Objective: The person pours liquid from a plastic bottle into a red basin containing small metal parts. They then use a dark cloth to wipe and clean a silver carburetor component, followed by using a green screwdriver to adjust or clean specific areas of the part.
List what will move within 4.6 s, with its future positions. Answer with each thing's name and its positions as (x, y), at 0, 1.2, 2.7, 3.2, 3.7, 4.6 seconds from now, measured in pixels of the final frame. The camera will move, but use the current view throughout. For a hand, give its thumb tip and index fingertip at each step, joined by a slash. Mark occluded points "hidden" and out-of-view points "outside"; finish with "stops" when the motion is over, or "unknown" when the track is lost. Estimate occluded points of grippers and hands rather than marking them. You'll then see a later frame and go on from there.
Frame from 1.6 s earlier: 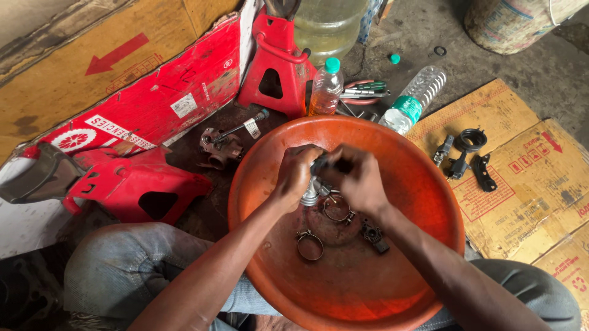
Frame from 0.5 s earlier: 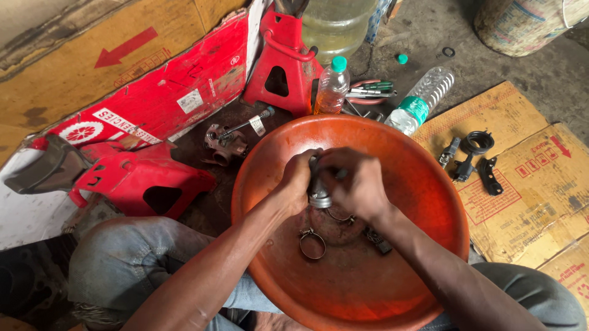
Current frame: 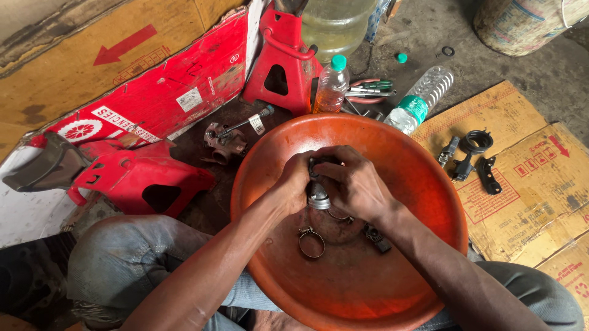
silver carburetor body: (318, 188) (312, 186) stops
left hand: (318, 154)/(331, 158) (315, 152)/(316, 166) (312, 147)/(308, 163) (308, 147)/(307, 168) stops
right hand: (325, 181)/(318, 170) (340, 189)/(322, 175) (337, 195)/(317, 178) (329, 189)/(320, 178) (334, 193)/(330, 181) (337, 200)/(336, 174)

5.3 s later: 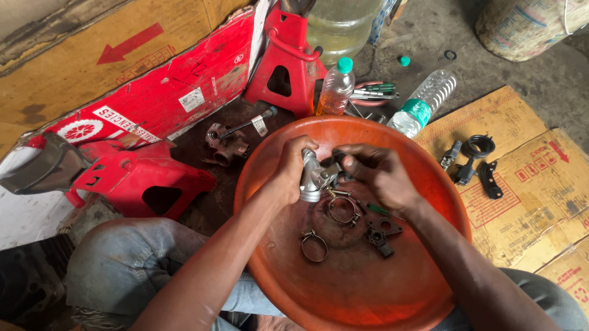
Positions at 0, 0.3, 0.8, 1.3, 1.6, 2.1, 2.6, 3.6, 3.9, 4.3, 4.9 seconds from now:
silver carburetor body: (311, 177) (314, 184) (306, 172) (309, 171) (314, 175) (307, 170) (306, 169) (317, 168) (317, 166) (308, 166) (339, 175)
dark cloth: (339, 162) (340, 168) (318, 179) (328, 182) (341, 168) (317, 175) (315, 173) (340, 172) (329, 180) (356, 162) hidden
left hand: (315, 143)/(316, 156) (308, 130)/(328, 159) (308, 140)/(310, 160) (307, 151)/(313, 156) (313, 147)/(320, 153) (305, 144)/(311, 158) (302, 141)/(312, 153) (313, 147)/(304, 148) (317, 144)/(307, 144) (307, 137)/(310, 145) (335, 140)/(342, 152)
right hand: (347, 161)/(339, 154) (326, 171)/(319, 160) (326, 188)/(317, 171) (323, 188)/(324, 180) (333, 178)/(337, 175) (336, 191)/(320, 177) (329, 193)/(316, 182) (331, 166)/(332, 161) (324, 175)/(332, 174) (354, 151)/(347, 151) (338, 126)/(345, 143)

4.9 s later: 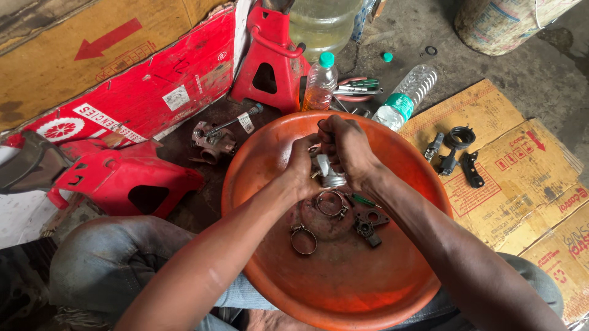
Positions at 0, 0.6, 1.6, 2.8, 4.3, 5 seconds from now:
silver carburetor body: (328, 170) (330, 166) (312, 165) (308, 159) (314, 178) (315, 166)
dark cloth: hidden hidden (315, 166) (319, 162) (330, 164) (332, 161)
left hand: (323, 135)/(330, 148) (321, 132)/(340, 140) (310, 137)/(308, 138) (303, 132)/(303, 134) (322, 129)/(334, 145) (313, 121)/(317, 146)
right hand: (325, 121)/(332, 138) (331, 109)/(333, 124) (325, 181)/(312, 165) (320, 175)/(312, 159) (326, 162)/(320, 149) (326, 160)/(323, 151)

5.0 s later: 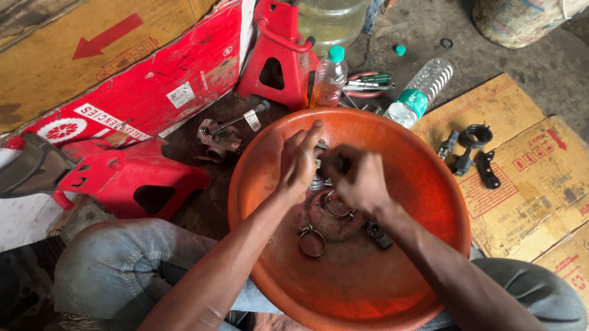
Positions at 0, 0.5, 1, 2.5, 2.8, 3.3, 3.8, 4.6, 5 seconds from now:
silver carburetor body: (318, 168) (311, 165) (306, 157) (311, 157) (312, 159) (312, 160) (308, 155) (313, 168) (313, 163)
dark cloth: (337, 163) (358, 143) (334, 171) (344, 163) (339, 170) (336, 171) (343, 177) (326, 181) (348, 177)
left hand: (317, 122)/(321, 147) (297, 123)/(315, 145) (295, 129)/(310, 137) (305, 138)/(319, 142) (306, 143)/(316, 143) (308, 141)/(321, 140) (296, 130)/(312, 131) (319, 141)/(320, 151) (306, 141)/(323, 145)
right hand: (330, 162)/(327, 152) (354, 139)/(357, 131) (334, 183)/(329, 168) (335, 175)/(319, 164) (334, 183)/(319, 168) (328, 187)/(322, 175) (351, 162)/(349, 153) (324, 182)/(317, 174) (342, 178)/(328, 167)

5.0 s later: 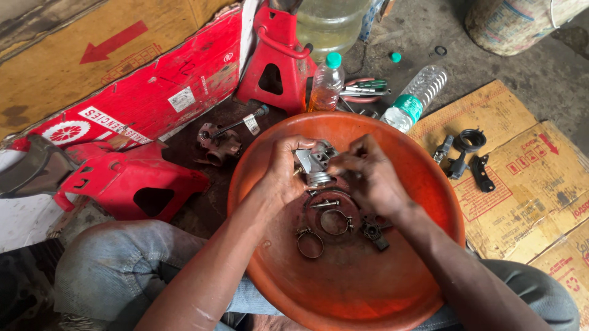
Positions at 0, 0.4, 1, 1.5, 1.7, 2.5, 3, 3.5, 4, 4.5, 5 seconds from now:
silver carburetor body: (316, 164) (314, 170) (315, 168) (317, 172) (315, 173) (321, 172) (321, 170) (322, 172) (317, 177) (313, 167) (306, 159)
dark cloth: (350, 177) (330, 192) (343, 178) (339, 176) (339, 176) (352, 167) (343, 160) (349, 170) (343, 168) (352, 173) (350, 166)
green screwdriver: (370, 203) (370, 203) (370, 203) (370, 203) (370, 203) (370, 203) (370, 203) (370, 203) (370, 203) (370, 203) (371, 168)
left hand: (308, 141)/(325, 145) (318, 145)/(320, 153) (311, 145)/(319, 148) (315, 147)/(320, 150) (317, 144)/(319, 154) (320, 135)/(327, 152) (325, 140)/(319, 146) (323, 144)/(327, 152) (319, 152)/(325, 158) (300, 152)/(315, 146) (297, 142)/(307, 136)
right hand: (344, 178)/(331, 168) (324, 181)/(318, 174) (335, 164)/(333, 159) (338, 160)/(335, 149) (340, 167)/(335, 157) (342, 170)/(338, 163) (335, 165)/(341, 154) (336, 166)/(338, 144) (334, 172)/(335, 169) (355, 165)/(354, 154) (369, 196)/(370, 189)

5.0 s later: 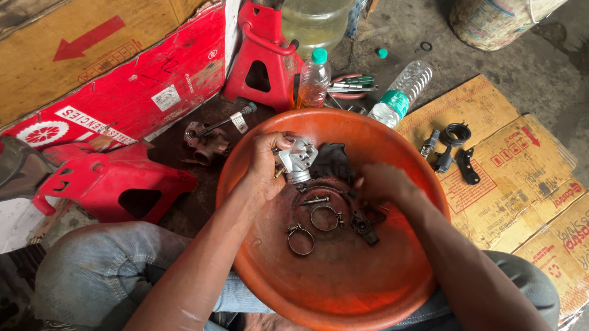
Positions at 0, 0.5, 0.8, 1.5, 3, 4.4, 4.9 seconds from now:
silver carburetor body: (296, 159) (308, 165) (308, 166) (311, 164) (312, 157) stops
green screwdriver: (358, 166) (358, 128) (346, 130) (351, 133) (355, 131) (350, 135) (351, 135)
left hand: (286, 142)/(296, 137) (301, 144)/(309, 145) (303, 144)/(312, 145) (305, 151)/(302, 142) (305, 153)/(304, 135) stops
right hand: (360, 194)/(361, 187) (365, 123)/(359, 120) (346, 130)/(347, 125) (350, 130)/(353, 126) (343, 134)/(355, 127) (339, 136)/(350, 130) (339, 138)/(350, 132)

